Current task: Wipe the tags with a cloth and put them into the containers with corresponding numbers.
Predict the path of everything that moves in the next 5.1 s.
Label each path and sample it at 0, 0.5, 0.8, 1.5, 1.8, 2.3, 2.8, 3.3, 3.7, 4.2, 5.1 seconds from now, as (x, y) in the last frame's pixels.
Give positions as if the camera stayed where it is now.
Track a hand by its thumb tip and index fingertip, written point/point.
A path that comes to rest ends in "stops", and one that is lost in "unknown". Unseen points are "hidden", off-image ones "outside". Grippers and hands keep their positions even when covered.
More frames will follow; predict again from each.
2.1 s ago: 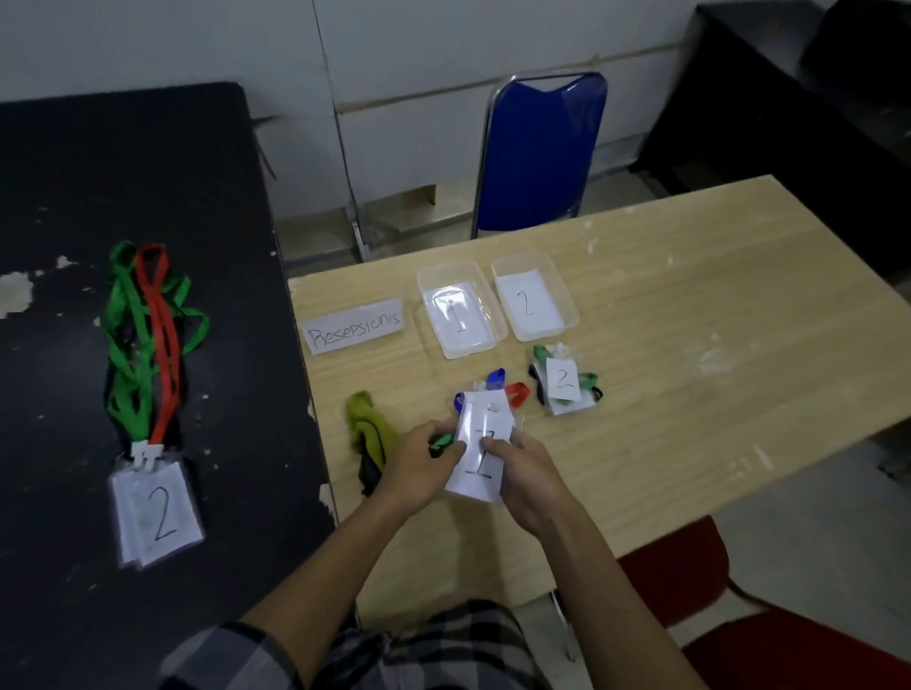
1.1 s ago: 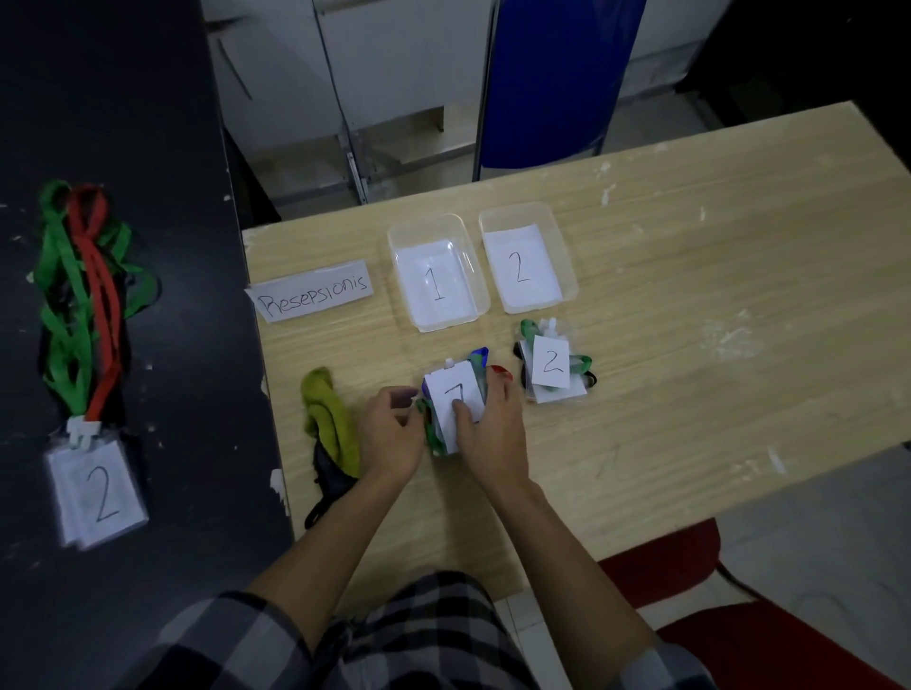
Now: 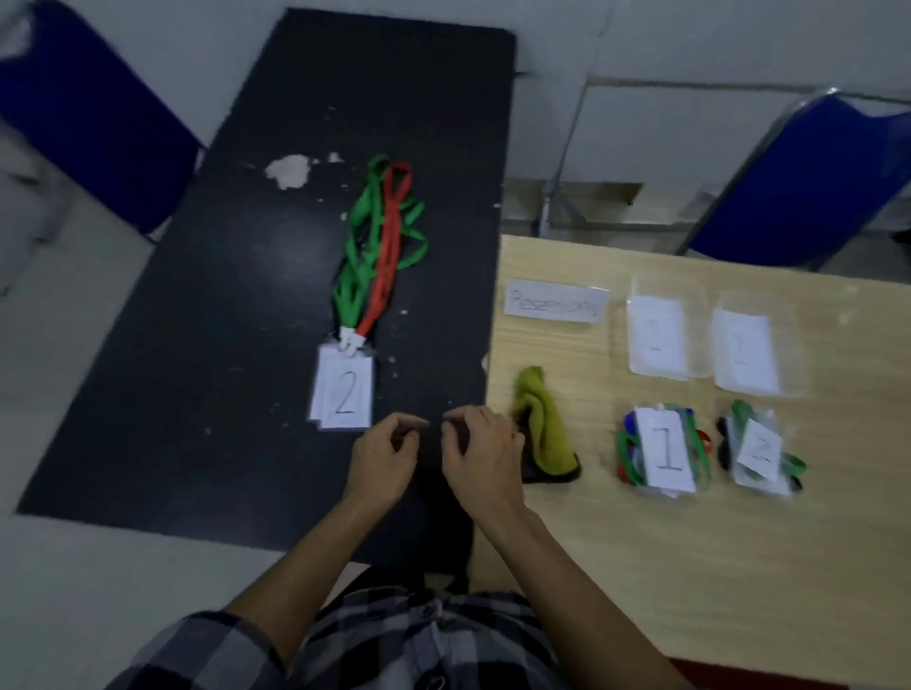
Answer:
number 2 tag with red lanyard: (346, 391) (352, 393) (350, 394) (474, 433) (475, 444) (493, 445) stops
yellow-green and black cloth: (544, 430) (544, 430) (544, 430) (544, 430) (531, 416) (544, 432) (519, 420) (516, 438) (520, 449) (522, 444) (511, 458)
left hand: (410, 435)/(428, 427) (298, 436)/(315, 425) (289, 424)/(304, 414) (445, 403)/(455, 399) (449, 414)/(458, 410) (469, 425)/(467, 418) stops
right hand: (448, 425)/(446, 419) (354, 369)/(372, 365) (366, 363)/(370, 361) (518, 396)/(515, 395) (513, 406)/(548, 386) (533, 418)/(535, 396) (530, 440)/(507, 407) (534, 460)/(502, 433) (538, 470)/(505, 445) (536, 464)/(510, 439) (525, 480)/(496, 455)

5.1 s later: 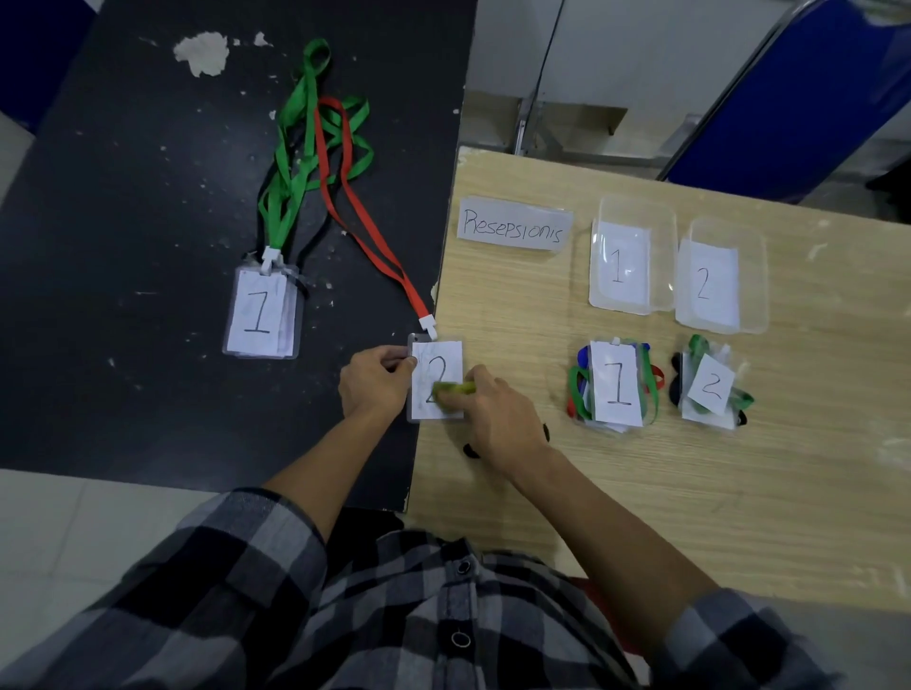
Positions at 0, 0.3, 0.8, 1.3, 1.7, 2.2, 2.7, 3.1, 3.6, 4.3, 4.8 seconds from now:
number 2 tag with red lanyard: (437, 378) (437, 378) (439, 380) (440, 385) (442, 382) (439, 381) (443, 380) (443, 379) (445, 376) (457, 354) (440, 382)
yellow-green and black cloth: (454, 393) (459, 353) (453, 351) (444, 361) (447, 349) (443, 366) (441, 411) (444, 412) (438, 412) (487, 403) (465, 358)
left hand: (412, 357)/(410, 351) (412, 359)/(411, 352) (412, 358)/(410, 350) (415, 357)/(423, 347) (413, 360)/(424, 350) (413, 360)/(422, 352) (414, 362)/(422, 356) (412, 362)/(420, 354) (414, 363)/(422, 351) (460, 359)/(460, 353) (413, 381)/(419, 376)
right hand: (469, 415)/(438, 390) (467, 381)/(445, 348) (469, 374)/(445, 347) (457, 377)/(433, 357) (460, 368)/(433, 346) (452, 392)/(430, 358) (448, 433)/(420, 414) (452, 436)/(423, 416) (446, 434)/(416, 408) (483, 376)/(474, 346) (469, 385)/(452, 348)

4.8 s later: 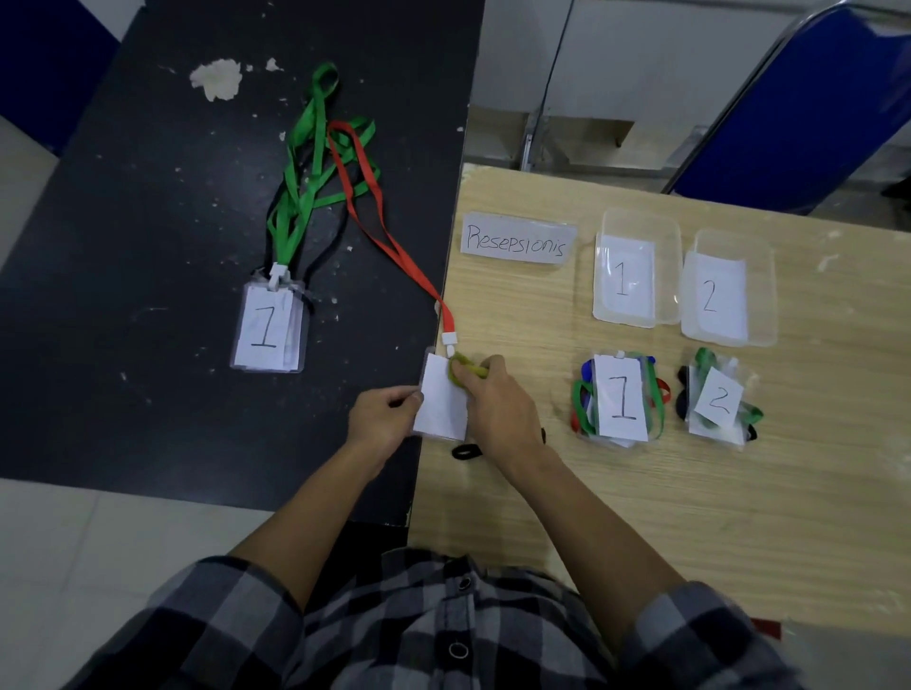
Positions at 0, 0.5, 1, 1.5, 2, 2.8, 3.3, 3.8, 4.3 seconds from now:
number 2 tag with red lanyard: (443, 396) (444, 389) (371, 374) (403, 309) (337, 120) outside outside (367, 87) outside
yellow-green and black cloth: (467, 371) (449, 384) (436, 381) (446, 381) stops
left hand: (416, 395)/(422, 389) (417, 392)/(420, 388) (345, 384)/(350, 377) (428, 337)/(424, 317) (305, 32)/(326, 45) unknown
right hand: (472, 399)/(455, 362) (456, 417)/(439, 373) (428, 371)/(447, 328) (432, 278)/(417, 273) outside/(367, 35) outside outside outside (317, 169)/(291, 176)

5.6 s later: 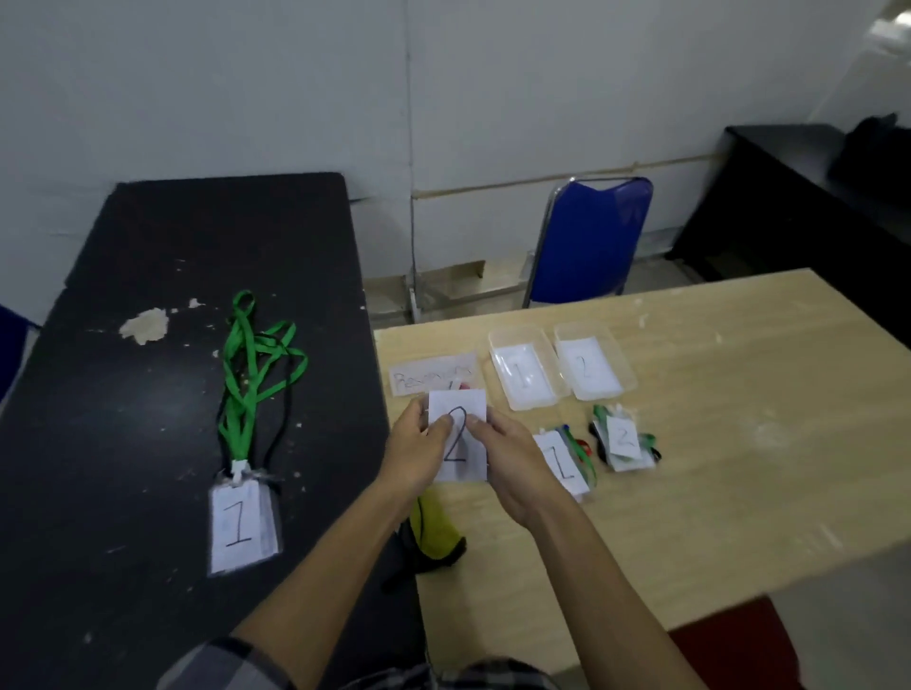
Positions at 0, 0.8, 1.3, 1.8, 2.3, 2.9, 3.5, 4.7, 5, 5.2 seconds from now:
number 2 tag with red lanyard: (457, 434) (631, 437) (615, 433) (623, 434) (629, 436) stops
yellow-green and black cloth: (431, 529) (431, 529) (431, 529) (431, 529) (431, 529) (431, 529) (431, 529) (431, 529) (431, 529) (398, 493)
number 1 tag with green lanyard: (239, 524) (239, 524) (239, 524) (239, 524) (239, 524) (239, 524) (239, 524) (302, 509) (351, 519) (351, 532)
left hand: (451, 410)/(454, 396) (500, 473)/(490, 469) (492, 480)/(485, 473) (489, 486)/(484, 475) (491, 485)/(485, 478) (480, 469)/(491, 468) (277, 546)/(290, 537) (261, 506)/(278, 498) (320, 511)/(327, 504) (320, 527)/(327, 519)
right hand: (470, 418)/(452, 406) (639, 425)/(633, 424) (626, 427)/(635, 416) (608, 416)/(638, 398) (599, 427)/(640, 399) (550, 444)/(553, 435) (294, 529)/(293, 528) (321, 491)/(323, 488) (395, 482)/(418, 461) (388, 510)/(398, 467)

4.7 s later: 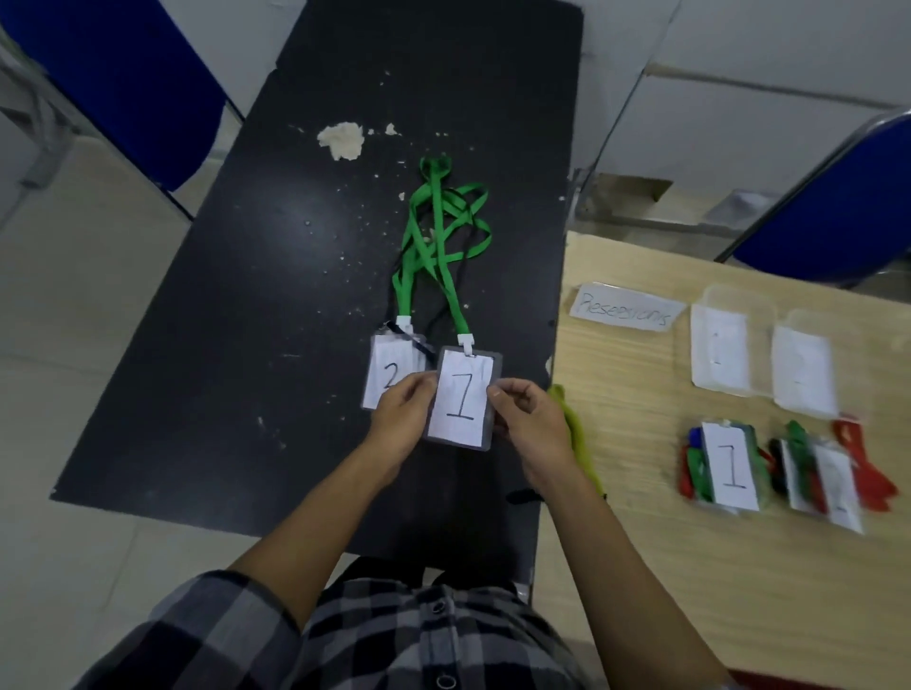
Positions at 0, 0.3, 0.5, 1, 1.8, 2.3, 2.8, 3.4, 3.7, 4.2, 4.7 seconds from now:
yellow-green and black cloth: (575, 441) (575, 441) (547, 420) (591, 456) (567, 437) (563, 441) (569, 444) (567, 497) (559, 474) (553, 497) (546, 476)
number 1 tag with green lanyard: (463, 398) (500, 427) (493, 437) (536, 461) stops
left hand: (428, 380)/(445, 378) (477, 407)/(485, 404) (470, 420)/(478, 416) (516, 441)/(523, 436) (513, 444)/(511, 439) stops
right hand: (489, 392)/(490, 388) (559, 412)/(584, 400) (534, 432)/(557, 395) (596, 457)/(584, 421) (579, 476)/(559, 427) (575, 469)/(550, 432) (587, 470)/(557, 437) (576, 516)/(548, 493) (567, 494)/(543, 466) (566, 516)/(535, 491) (564, 501)/(534, 464)

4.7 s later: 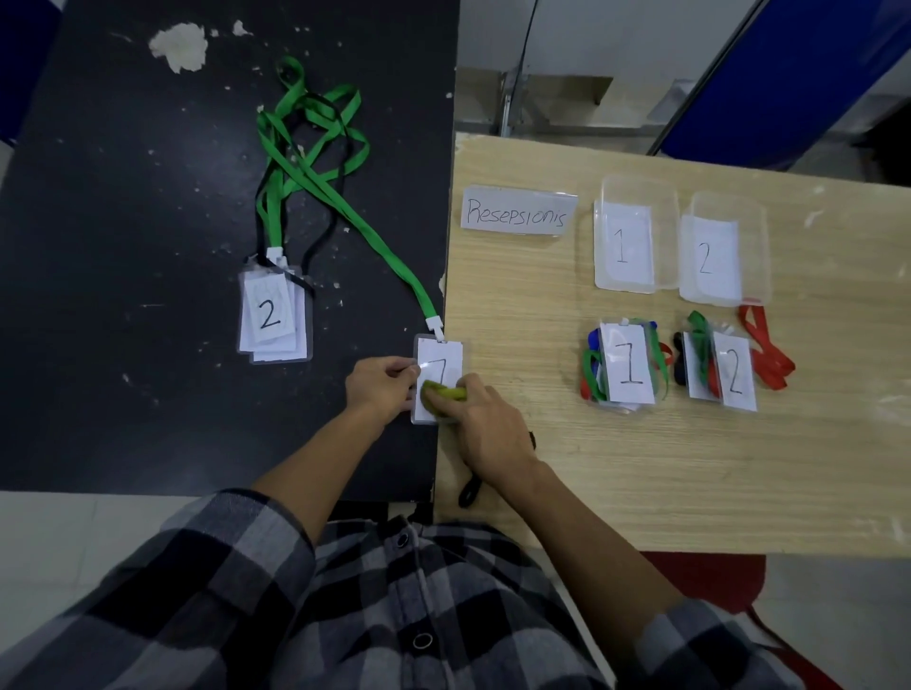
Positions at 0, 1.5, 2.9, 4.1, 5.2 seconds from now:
yellow-green and black cloth: (443, 397) (440, 376) (491, 423) (435, 386) (396, 315)
number 1 tag with green lanyard: (438, 380) (440, 382) (439, 372) (433, 383) (344, 331)
left hand: (413, 371)/(415, 365) (408, 380)/(419, 371) (407, 374)/(414, 365) (407, 377)/(406, 368) (323, 309)/(332, 290)
right hand: (460, 419)/(428, 387) (450, 409)/(423, 366) (497, 435)/(476, 392) (442, 419)/(414, 373) (400, 336)/(402, 295)

